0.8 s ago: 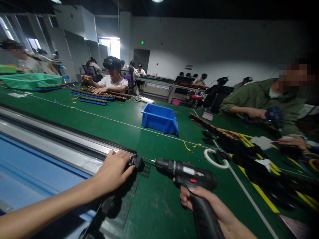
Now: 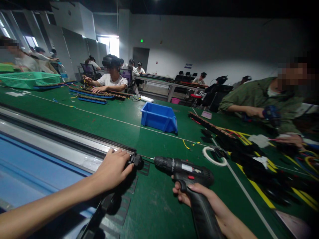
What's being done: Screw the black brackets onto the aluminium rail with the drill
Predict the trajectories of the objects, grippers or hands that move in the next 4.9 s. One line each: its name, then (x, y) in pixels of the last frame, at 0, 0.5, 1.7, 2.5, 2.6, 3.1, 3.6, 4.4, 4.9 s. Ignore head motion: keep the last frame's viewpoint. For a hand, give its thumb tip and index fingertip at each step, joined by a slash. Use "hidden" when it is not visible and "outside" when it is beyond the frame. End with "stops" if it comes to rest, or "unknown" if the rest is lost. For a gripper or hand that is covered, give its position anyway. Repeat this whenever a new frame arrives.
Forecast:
black cordless drill: (191, 181) (193, 183) (203, 192) (204, 194) (204, 194) (210, 226) (202, 235) stops
left hand: (134, 164)/(130, 164) (134, 164)/(129, 164) (177, 155)/(171, 154) (206, 156)/(206, 157) (202, 148)/(200, 149) (130, 164)/(131, 158) (127, 172)/(129, 164) (127, 176)/(131, 168) (124, 171)/(133, 156)
right hand: (187, 183)/(177, 181) (190, 185)/(177, 180) (198, 184)/(188, 176) unknown

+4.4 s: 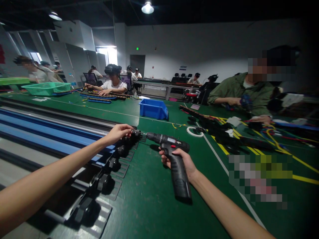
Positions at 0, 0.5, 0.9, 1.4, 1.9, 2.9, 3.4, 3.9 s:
black cordless drill: (173, 153) (174, 153) (180, 155) (177, 155) (177, 155) (175, 152) stops
left hand: (133, 131)/(135, 130) (131, 130)/(135, 123) (132, 134)/(136, 131) stops
right hand: (172, 152)/(162, 148) (173, 151)/(163, 147) (178, 154)/(169, 150) (175, 154)/(168, 153) stops

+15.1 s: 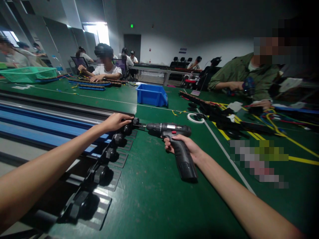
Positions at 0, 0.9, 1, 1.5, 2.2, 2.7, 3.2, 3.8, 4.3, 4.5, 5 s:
black cordless drill: (176, 139) (177, 140) (176, 139) (183, 138) (181, 138) (185, 140) (184, 138) (185, 140) (184, 141) (183, 138) (176, 142)
left hand: (131, 122)/(135, 118) (132, 122)/(135, 118) (132, 122)/(135, 118) (131, 122)/(135, 118) (132, 120)/(134, 118) (139, 118)/(142, 116) (185, 121)/(185, 121) (194, 120)/(190, 119) (190, 119)/(187, 119) (177, 105)/(174, 107) (118, 105)/(117, 109)
right hand: (172, 138)/(166, 137) (172, 138)/(165, 137) (173, 138)/(165, 137) (182, 134)/(172, 130) (179, 130)/(170, 131) (178, 134)/(175, 134) (179, 134)/(174, 133) (180, 132)/(177, 134) (180, 133)/(176, 134) (179, 134)/(173, 133) (172, 137)/(166, 132)

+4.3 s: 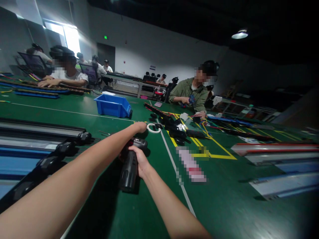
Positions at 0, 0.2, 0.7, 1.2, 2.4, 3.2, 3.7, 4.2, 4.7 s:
black cordless drill: (132, 155) (130, 152) (117, 159) (105, 169) (106, 168) (129, 151) (135, 150) (142, 149) (145, 149)
left hand: (146, 129)/(144, 129) (132, 117)/(131, 119) (48, 120)/(48, 125) (53, 129)/(54, 133) (54, 132)/(60, 135) (55, 132)/(68, 135) (54, 131)/(67, 135) (55, 132)/(67, 135) (57, 134)/(66, 137)
right hand: (128, 147)/(125, 148) (126, 149)/(120, 148) (113, 154)/(109, 149) (103, 164)/(96, 159) (103, 165)/(95, 160) (129, 143)/(124, 142) (136, 141)/(131, 143) (140, 144)/(142, 147) (141, 144)/(149, 145)

